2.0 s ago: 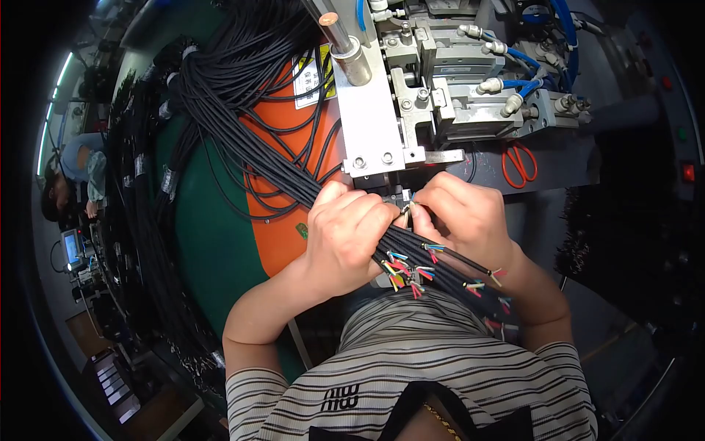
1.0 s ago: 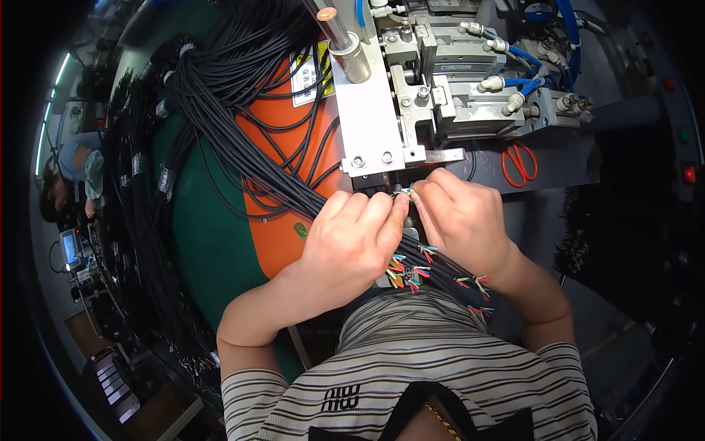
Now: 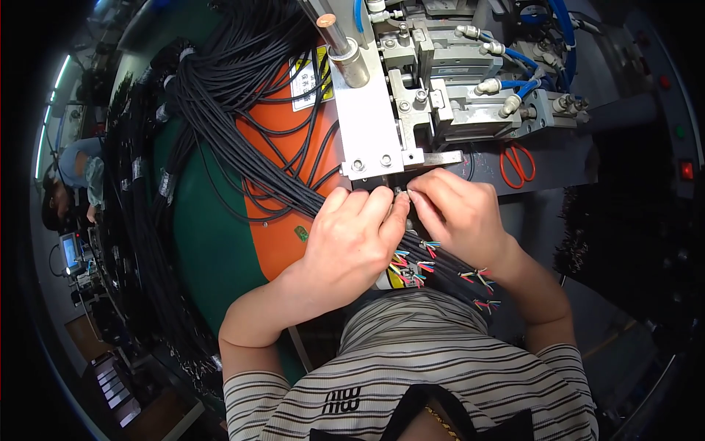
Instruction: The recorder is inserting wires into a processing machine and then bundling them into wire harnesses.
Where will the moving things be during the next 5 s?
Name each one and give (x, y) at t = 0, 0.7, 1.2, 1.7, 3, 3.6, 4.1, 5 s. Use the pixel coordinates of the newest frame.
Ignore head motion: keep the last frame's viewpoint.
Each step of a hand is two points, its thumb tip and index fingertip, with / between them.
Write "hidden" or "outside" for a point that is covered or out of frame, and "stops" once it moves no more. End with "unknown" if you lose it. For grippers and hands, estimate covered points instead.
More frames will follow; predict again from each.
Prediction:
bundle of black cables with colored wire ends: (268, 176) (263, 177) (233, 187) (232, 186) (258, 173) (253, 173) (250, 173) (252, 182)
left hand: (389, 230)/(399, 200) (387, 229)/(401, 197) (335, 231)/(344, 205) (361, 246)/(350, 208) (385, 234)/(383, 215) (376, 246)/(378, 228) (378, 246)/(386, 229) (378, 249)/(391, 199)
right hand: (418, 195)/(421, 189) (419, 197)/(424, 191) (421, 222)/(411, 192) (405, 244)/(389, 220) (415, 212)/(393, 206) (417, 204)/(402, 198) (411, 215)/(397, 208) (419, 204)/(421, 201)

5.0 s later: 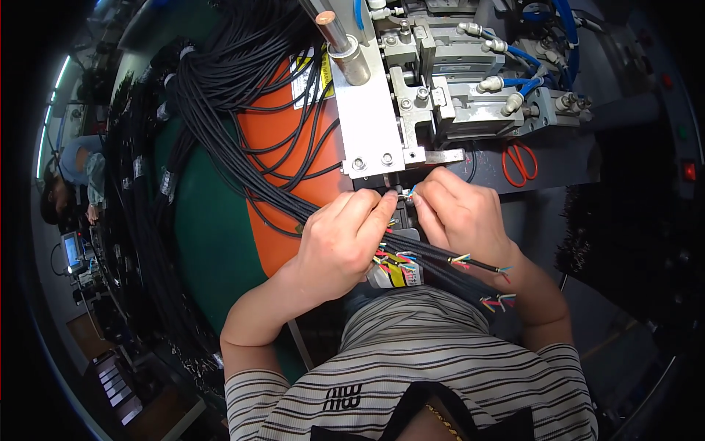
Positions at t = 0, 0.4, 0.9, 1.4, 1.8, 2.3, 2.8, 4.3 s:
bundle of black cables with colored wire ends: (253, 180) (253, 180) (258, 179) (256, 180) (231, 181) (245, 181) (243, 179) (252, 179)
left hand: (380, 246)/(393, 196) (383, 233)/(400, 197) (387, 227)/(399, 195) (385, 230)/(400, 198) (353, 228)/(374, 199) (368, 235)/(359, 184) (383, 234)/(384, 209) (380, 245)/(396, 197)
right hand: (421, 201)/(423, 198) (420, 202)/(420, 194) (421, 195)/(426, 197) (418, 198)/(422, 192) (423, 189)/(422, 189) (386, 231)/(375, 216) (417, 206)/(400, 199) (423, 198)/(427, 196)

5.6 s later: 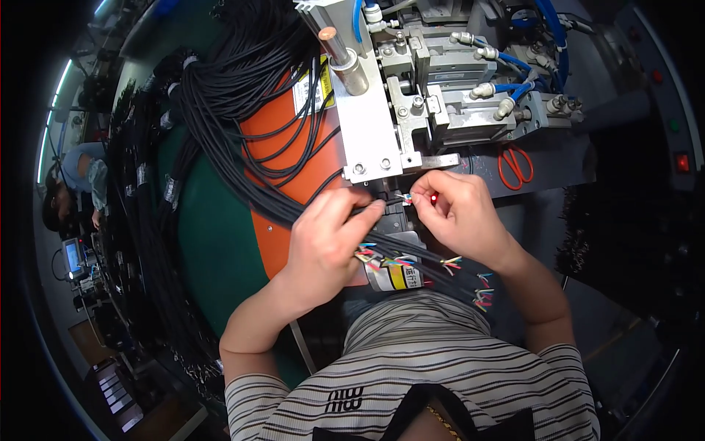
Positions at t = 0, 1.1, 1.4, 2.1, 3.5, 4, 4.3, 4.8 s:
left hand: (358, 230)/(378, 200) (379, 241)/(389, 212) (393, 238)/(397, 211) (394, 235)/(391, 219) (375, 234)/(389, 199) (381, 242)/(392, 199) (381, 239)/(402, 204) (373, 238)/(394, 200)
right hand: (417, 195)/(417, 190) (416, 212)/(404, 194) (410, 219)/(401, 199) (422, 209)/(405, 202) (421, 205)/(425, 201) (420, 203)/(420, 199) (421, 205)/(419, 198) (418, 196)/(422, 193)

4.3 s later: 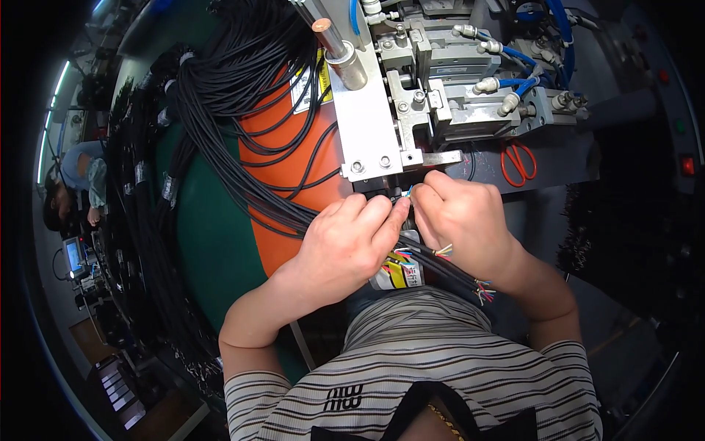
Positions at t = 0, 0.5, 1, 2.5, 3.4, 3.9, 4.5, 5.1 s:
bundle of black cables with colored wire ends: (245, 183) (242, 182) (227, 189) (240, 183) (238, 185) (238, 185) (218, 183) (235, 175)
left hand: (381, 237)/(403, 201) (373, 235)/(395, 197) (345, 231)/(359, 198) (397, 236)/(392, 217) (373, 234)/(387, 198) (379, 237)/(403, 200) (344, 231)/(360, 199) (384, 233)/(384, 208)
right hand: (422, 203)/(420, 195) (419, 193)/(423, 189) (427, 233)/(415, 213) (416, 208)/(402, 201) (419, 203)/(422, 199) (422, 204)/(422, 195) (417, 202)/(417, 188) (408, 227)/(394, 209)

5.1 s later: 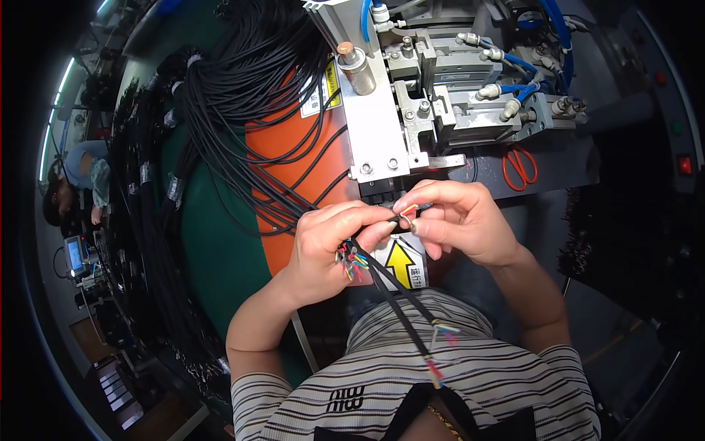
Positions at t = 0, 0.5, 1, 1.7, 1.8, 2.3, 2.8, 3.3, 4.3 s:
left hand: (390, 235)/(389, 211) (395, 230)/(398, 209) (397, 220)/(393, 207) (403, 220)/(393, 216) (404, 220)/(394, 219) (401, 224)/(402, 202) (390, 238)/(406, 204) unknown
right hand: (413, 229)/(400, 211) (416, 213)/(412, 200) (430, 208)/(415, 197) (416, 206)/(418, 198) (420, 205)/(420, 196) (429, 205)/(431, 200) (424, 200)/(426, 195) (425, 206)/(426, 200) (425, 196)/(425, 193)

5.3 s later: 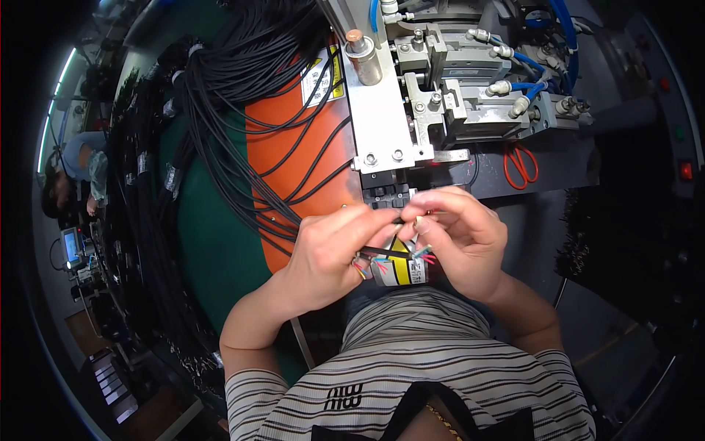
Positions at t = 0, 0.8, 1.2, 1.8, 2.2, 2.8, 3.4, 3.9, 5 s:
bundle of black cables with colored wire ends: (237, 182) (238, 177) (244, 168) (239, 170) stops
left hand: (383, 239)/(391, 209) (386, 234)/(401, 203) (394, 220)/(400, 199) (385, 233)/(400, 203) (379, 239)/(394, 198) (384, 235)/(406, 199) (391, 229)/(406, 195) (390, 226)/(405, 195) (400, 222)/(400, 205)
right hand: (410, 228)/(404, 203) (426, 202)/(415, 183) (431, 199)/(412, 186) (422, 202)/(424, 194) (425, 200)/(428, 197) (425, 201)/(425, 193) (427, 196)/(426, 188) (424, 194)/(425, 186) (420, 205)/(409, 195)

